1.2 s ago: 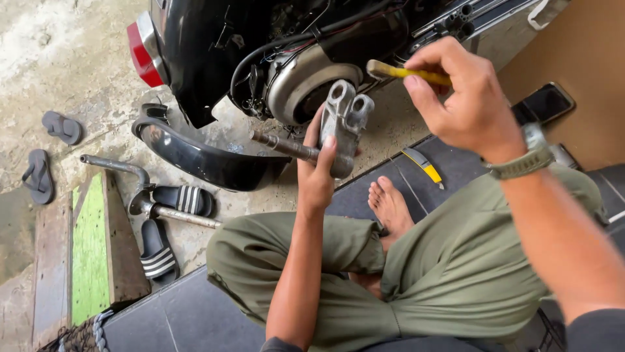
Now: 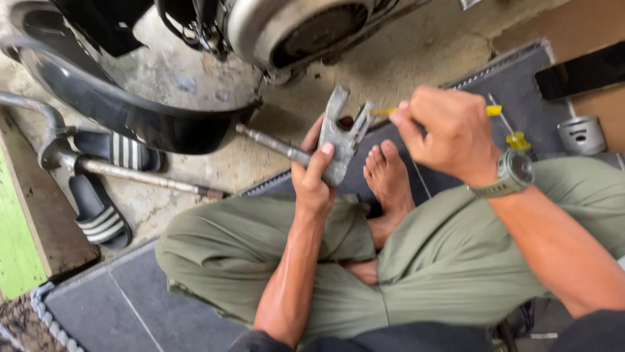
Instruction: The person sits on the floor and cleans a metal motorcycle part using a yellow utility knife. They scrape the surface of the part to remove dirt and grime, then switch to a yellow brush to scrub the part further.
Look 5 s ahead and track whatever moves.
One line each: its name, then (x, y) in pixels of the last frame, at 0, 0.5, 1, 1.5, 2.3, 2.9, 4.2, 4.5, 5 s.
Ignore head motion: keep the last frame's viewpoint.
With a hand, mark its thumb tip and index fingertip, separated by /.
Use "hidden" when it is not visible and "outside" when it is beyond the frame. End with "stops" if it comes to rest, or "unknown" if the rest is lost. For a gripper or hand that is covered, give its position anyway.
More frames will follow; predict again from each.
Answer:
forked metal motorcycle part with axle: (338, 144) (334, 140) (335, 144) (334, 146) (334, 141) (334, 146) (327, 139) (328, 139) (323, 140)
yellow wire brush: (430, 111) (421, 113) (410, 129) (419, 121) (410, 128) (441, 98) (385, 133) (386, 131) (396, 124)
left hand: (328, 145)/(323, 116) (326, 142)/(325, 115) (323, 144)/(320, 117) (323, 147)/(319, 121) (324, 145)/(321, 117) (325, 151)/(329, 119) (323, 148)/(304, 115) (324, 148)/(305, 114) (321, 149)/(294, 115)
right hand: (401, 106)/(420, 129) (391, 104)/(416, 130) (382, 127)/(398, 145) (389, 117)/(405, 137) (381, 126)/(397, 143) (404, 93)/(423, 108) (364, 135)/(374, 138) (366, 134)/(373, 136) (373, 126)/(382, 130)

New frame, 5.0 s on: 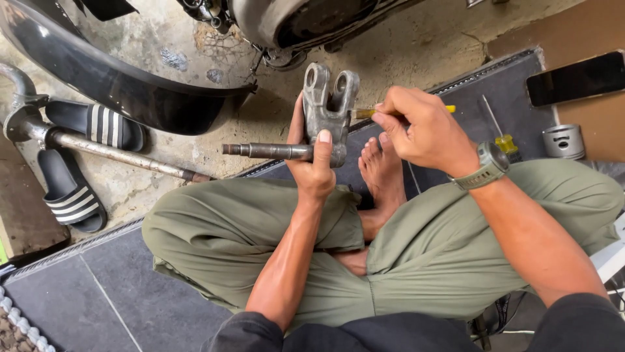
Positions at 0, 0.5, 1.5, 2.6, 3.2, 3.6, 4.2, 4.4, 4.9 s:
forked metal motorcycle part with axle: (325, 124) (324, 123) (333, 125) (334, 122) (329, 121) (337, 124) (346, 137) stops
yellow wire brush: (400, 112) (402, 106) (375, 132) (375, 133) (370, 137) (369, 120) (426, 95) (428, 97) (437, 92)
left hand: (323, 133)/(298, 95) (317, 132)/(294, 97) (325, 135)/(319, 102) (325, 134)/(317, 98) (318, 133)/(310, 97) (329, 135)/(322, 96) (321, 130)/(343, 103) (316, 131)/(344, 105) (332, 134)/(348, 107)
right hand: (377, 113)/(386, 118) (387, 103)/(393, 106) (358, 128)/(366, 135) (359, 128)/(368, 141) (355, 131)/(363, 139) (359, 115)/(366, 119) (419, 89)/(430, 87) (422, 81)/(426, 82) (419, 87)/(428, 77)

